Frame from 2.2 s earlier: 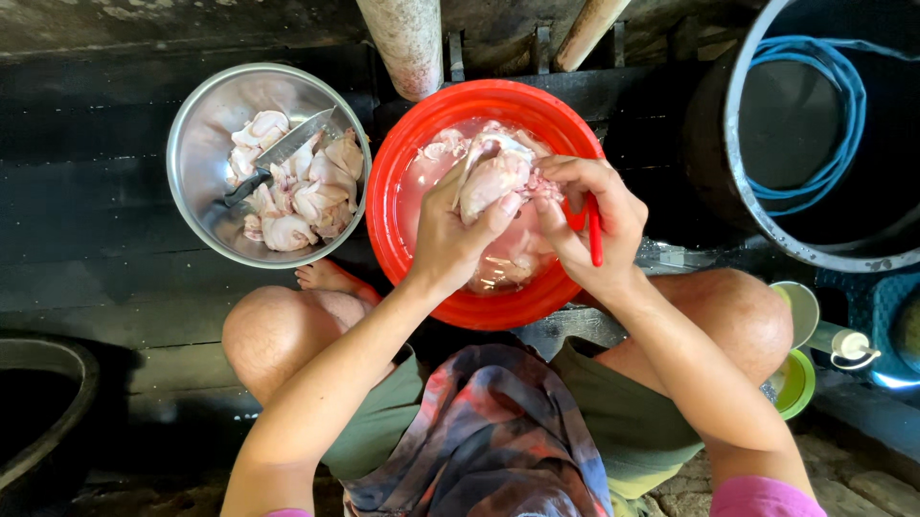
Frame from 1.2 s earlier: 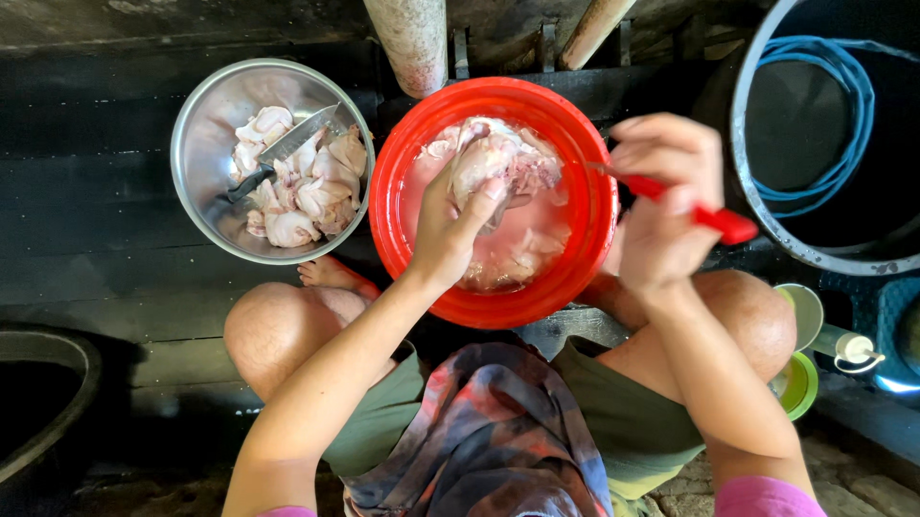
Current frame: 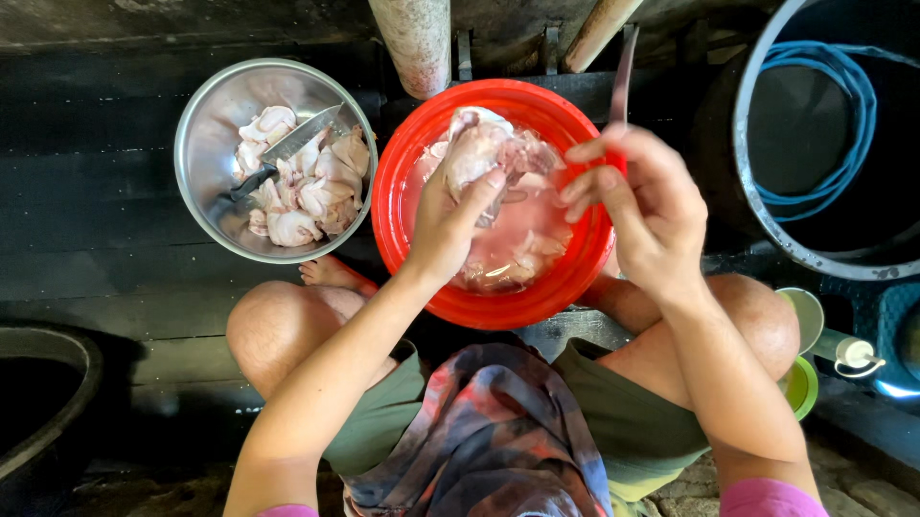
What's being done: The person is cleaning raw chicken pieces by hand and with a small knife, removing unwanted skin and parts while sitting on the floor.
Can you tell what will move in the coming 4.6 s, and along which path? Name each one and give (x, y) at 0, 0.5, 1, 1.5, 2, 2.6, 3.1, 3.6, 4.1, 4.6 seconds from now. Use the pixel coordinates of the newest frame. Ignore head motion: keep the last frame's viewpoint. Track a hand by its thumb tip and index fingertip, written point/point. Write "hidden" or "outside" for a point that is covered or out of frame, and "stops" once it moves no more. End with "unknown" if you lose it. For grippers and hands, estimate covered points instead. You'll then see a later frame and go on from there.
raw chicken piece: (489, 159) (489, 155) (491, 155) (490, 155) (490, 154) (488, 154) (480, 154) (477, 156) (468, 155) (475, 162)
small red-handled knife: (615, 138) (571, 171) (537, 197) (536, 188) (539, 196) (542, 204) (527, 207) (528, 204) (529, 200) (530, 197)
left hand: (492, 174)/(490, 139) (471, 158)/(480, 123) (471, 157)/(480, 123) (470, 158)/(478, 121) (471, 158)/(476, 123) (477, 163)/(481, 123) (484, 167)/(483, 141) (481, 169)/(487, 147) (466, 153)/(468, 138) (463, 145)/(484, 143)
right hand: (600, 182)/(598, 139) (553, 200)/(540, 162) (532, 205)/(523, 153) (538, 195)/(511, 151) (546, 196)/(519, 152) (544, 207)/(524, 165) (529, 216)/(512, 172) (532, 218)/(500, 186) (537, 223)/(505, 194) (533, 205)/(523, 160)

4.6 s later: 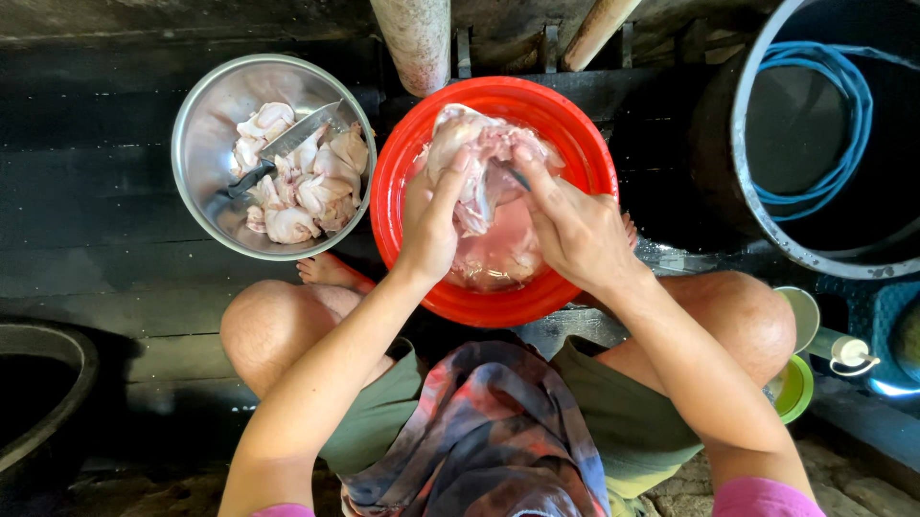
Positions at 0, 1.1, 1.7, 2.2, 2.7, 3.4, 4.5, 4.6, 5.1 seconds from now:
raw chicken piece: (477, 157) (467, 151) (487, 161) (488, 163) (485, 161) (478, 152) (493, 150) (491, 150) (499, 152)
small red-handled knife: (532, 192) (532, 183) (537, 175) (534, 177) (533, 180) (534, 186) (535, 163) (534, 168) (531, 172)
left hand: (466, 139)/(486, 137) (453, 121)/(468, 128) (464, 147)/(474, 148) (468, 149)/(478, 153) (466, 136)/(476, 134) (454, 142)/(469, 144) (470, 130)/(503, 159) (467, 128)/(499, 156) (477, 137)/(500, 158)
right hand: (534, 201)/(524, 155) (537, 200)/(538, 178) (527, 182)/(522, 172) (527, 182)/(519, 174) (532, 186)/(524, 173) (534, 192)/(521, 176) (547, 182)/(527, 164) (543, 183)/(525, 166) (561, 179)/(524, 151)

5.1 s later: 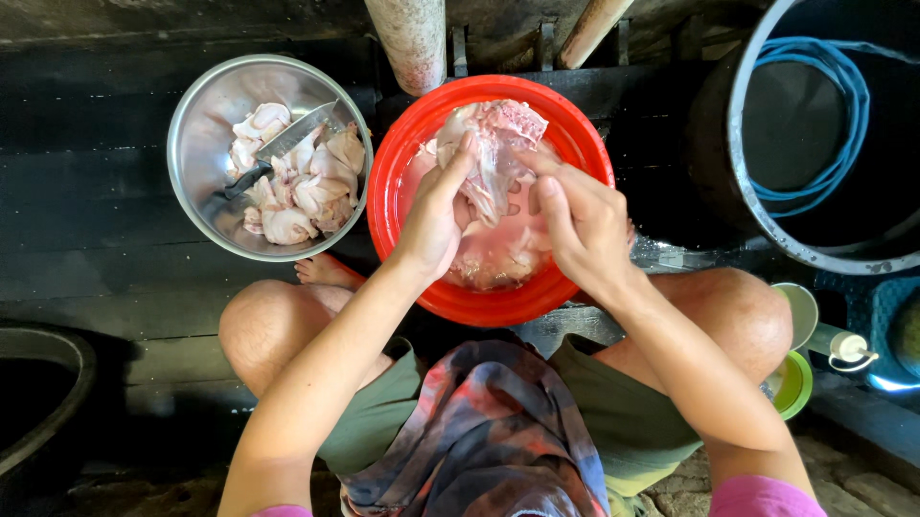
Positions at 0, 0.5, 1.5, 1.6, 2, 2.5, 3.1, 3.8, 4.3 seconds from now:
small red-handled knife: (525, 170) (522, 175) (559, 164) (573, 172) (530, 181) (524, 179) (528, 178) (545, 174) (522, 186)
left hand: (470, 135)/(495, 155) (489, 150)/(509, 179) (490, 149)/(502, 185) (486, 148)/(497, 181) (481, 150)/(500, 177) (483, 156)/(497, 184) (500, 170)/(504, 204) (501, 176)/(493, 213) (493, 171)/(493, 211)
right hand: (555, 177)/(518, 148) (525, 178)/(508, 136) (565, 177)/(545, 152) (570, 177)/(555, 148) (533, 186)/(518, 143) (530, 188)/(508, 150) (533, 184)/(512, 153) (556, 185)/(534, 156) (533, 194)/(516, 153)

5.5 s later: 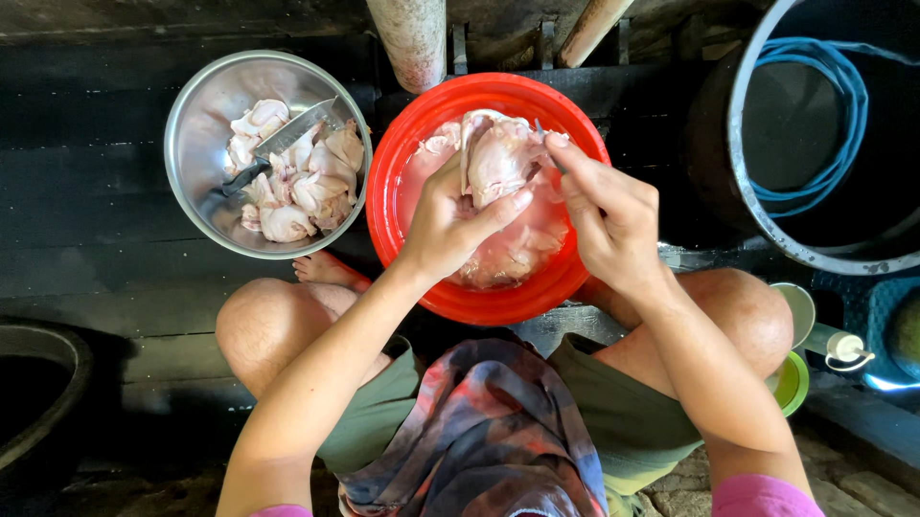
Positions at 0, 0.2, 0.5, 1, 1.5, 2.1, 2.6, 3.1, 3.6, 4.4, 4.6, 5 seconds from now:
raw chicken piece: (502, 157) (503, 154) (501, 153) (508, 156) (491, 144) (479, 127) (477, 123) (475, 120) (465, 120) (479, 124) stops
small red-handled knife: (556, 159) (608, 143) (561, 186) (550, 174) (550, 197) (540, 202) (543, 193) (543, 193) (576, 164) (639, 179) (617, 198) (622, 208)
left hand: (526, 196)/(519, 157) (521, 196)/(515, 157) (517, 183)/(522, 167) (524, 192)/(530, 156) (486, 190)/(509, 153) (503, 181)/(472, 109) (511, 183)/(476, 109) (506, 175)/(475, 104) (488, 159)/(475, 167) (498, 178)/(485, 136) (499, 171)/(499, 147) (505, 172)/(485, 115)
right hand: (567, 178)/(548, 147) (608, 165)/(600, 124) (575, 184)/(558, 131) (555, 184)/(535, 146) (567, 198)/(542, 145) (546, 210)/(523, 164) (558, 207)/(531, 172) (555, 200)/(525, 156) (573, 181)/(590, 150) (647, 181)/(622, 137) (616, 191)/(590, 166) (619, 194)/(590, 189)

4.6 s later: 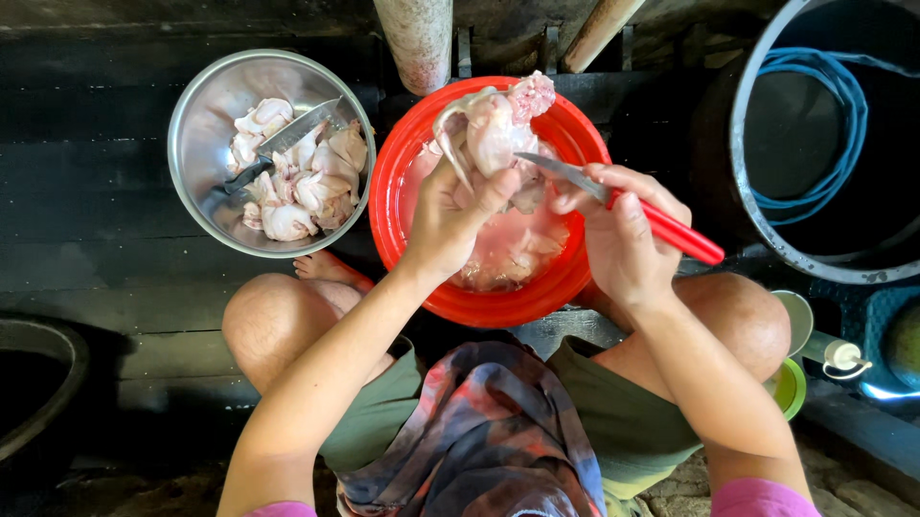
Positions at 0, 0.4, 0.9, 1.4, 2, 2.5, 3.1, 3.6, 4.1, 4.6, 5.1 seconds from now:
raw chicken piece: (492, 126) (492, 126) (492, 127) (492, 129) (494, 130) (492, 130) (494, 130) (494, 131) (498, 134) (516, 150) (510, 142)
small red-handled knife: (625, 203) (631, 213) (624, 212) (625, 215) (621, 215) (618, 195) (620, 200) (612, 201) (612, 217) (616, 204) (651, 190)
left hand: (508, 173)/(508, 150) (514, 175)/(495, 118) (511, 177)/(493, 119) (515, 177)/(493, 118) (515, 178)/(491, 112) (517, 178)/(494, 113) (517, 180)/(496, 121) (521, 175)/(505, 122) (528, 185)/(506, 129) (540, 191)/(511, 141) (525, 190)/(502, 145)
right hand: (625, 196)/(599, 171) (629, 199)/(600, 194) (617, 206)/(588, 200) (615, 208)/(588, 204) (614, 205)/(586, 203) (619, 185)/(593, 186) (618, 189)/(592, 187) (606, 192)/(580, 190) (577, 226)/(584, 213) (533, 203)/(586, 208) (568, 186)/(629, 196)

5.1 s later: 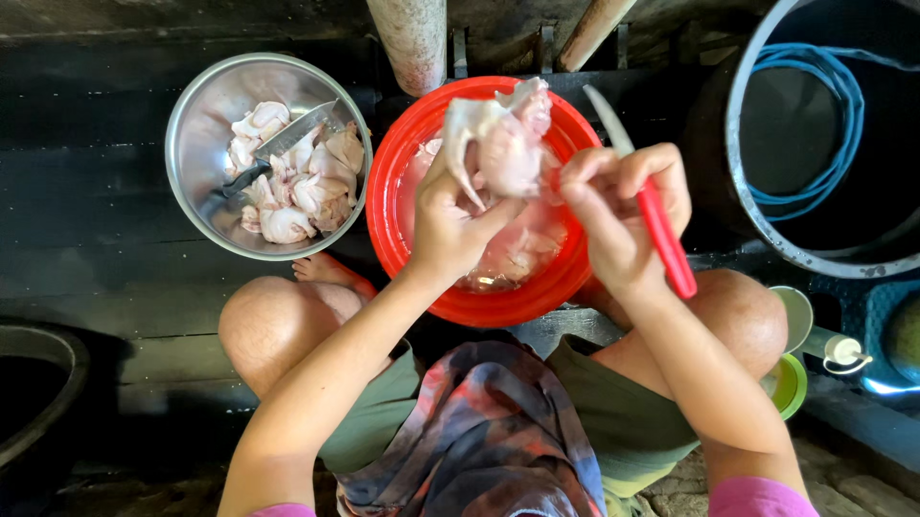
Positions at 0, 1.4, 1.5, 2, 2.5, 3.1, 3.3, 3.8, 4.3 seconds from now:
raw chicken piece: (503, 141) (472, 150) (472, 153) (472, 145) (481, 145) (494, 161) (494, 154) (457, 145) (452, 155)
small red-handled knife: (643, 187) hidden hidden hidden (498, 192) (510, 176) (547, 178) (512, 231) (508, 243)
left hand: (519, 189)/(495, 144) (413, 122)/(462, 115) (424, 136)/(466, 140) (417, 121)/(459, 128) (454, 133)/(488, 136) (483, 151)/(513, 163) (473, 131)/(500, 149) (470, 151)/(464, 126) (483, 151)/(471, 139)
right hand: (561, 184)/(622, 192) (516, 237)/(527, 237) (521, 231)/(528, 237) (529, 141)/(527, 154) (519, 195)/(527, 156) (506, 188)/(508, 155) (536, 179)/(534, 180) (501, 231)/(505, 228) (503, 182)/(505, 181)

